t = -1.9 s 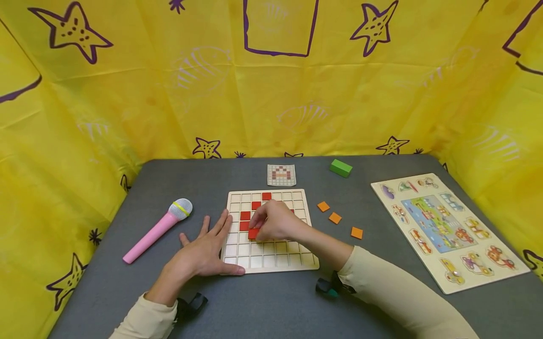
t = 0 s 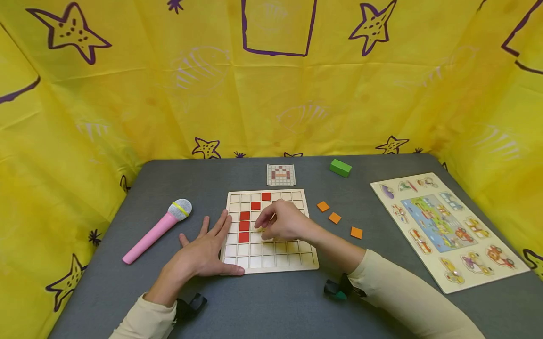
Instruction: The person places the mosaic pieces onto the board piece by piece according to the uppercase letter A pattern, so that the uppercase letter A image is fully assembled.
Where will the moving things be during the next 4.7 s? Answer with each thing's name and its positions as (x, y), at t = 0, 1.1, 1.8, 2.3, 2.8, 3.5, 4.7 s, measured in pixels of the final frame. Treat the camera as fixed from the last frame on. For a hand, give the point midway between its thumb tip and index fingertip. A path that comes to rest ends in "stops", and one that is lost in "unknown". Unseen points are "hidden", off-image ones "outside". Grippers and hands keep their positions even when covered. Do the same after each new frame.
orange square mosaic tile: (334, 218) (334, 218) hidden hidden (334, 218) (319, 219) (266, 223)
right hand: (257, 236) (293, 241) (303, 231) (326, 217) (332, 219) (318, 221) (264, 227)

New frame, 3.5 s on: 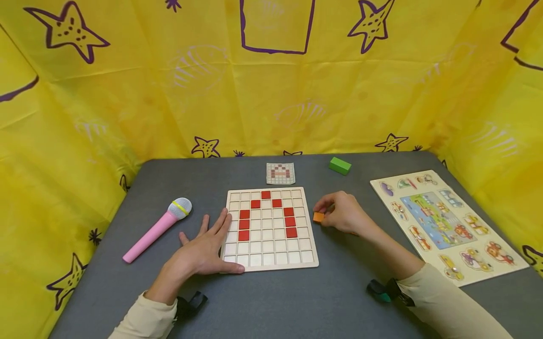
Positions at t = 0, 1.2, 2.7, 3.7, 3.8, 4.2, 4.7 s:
orange square mosaic tile: (318, 217) (265, 222) (256, 224) stops
right hand: (317, 219) (264, 225) (257, 221) (315, 203) (318, 203) (320, 207) (320, 207)

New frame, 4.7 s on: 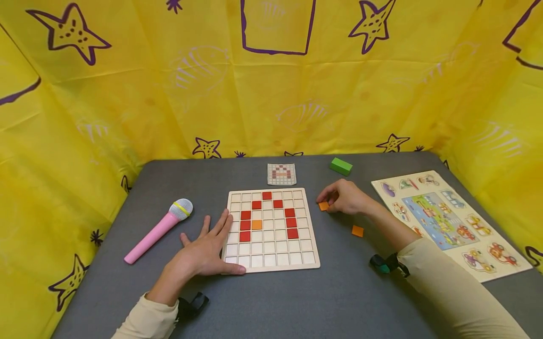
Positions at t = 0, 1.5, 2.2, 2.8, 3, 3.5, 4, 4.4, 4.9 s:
orange square mosaic tile: (323, 206) (294, 214) (273, 223) (269, 223) stops
right hand: (322, 208) (290, 218) (272, 227) (267, 227) (267, 228) (266, 228) (278, 222) (304, 224) (333, 227)

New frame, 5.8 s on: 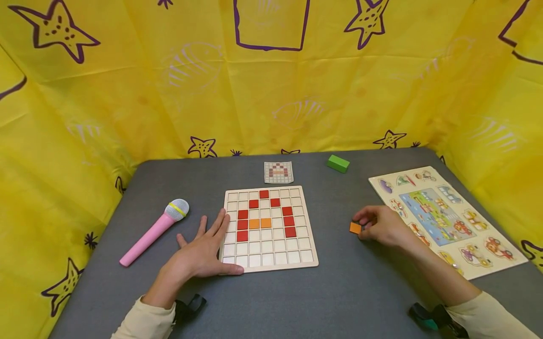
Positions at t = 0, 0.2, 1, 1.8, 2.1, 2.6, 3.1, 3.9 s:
orange square mosaic tile: (355, 228) (355, 228) (340, 219) (307, 210) (295, 212) (283, 220) (277, 222) (277, 222)
right hand: (355, 232) (354, 232) (340, 222) (306, 213) (294, 217) (282, 223) (275, 226) (275, 226)

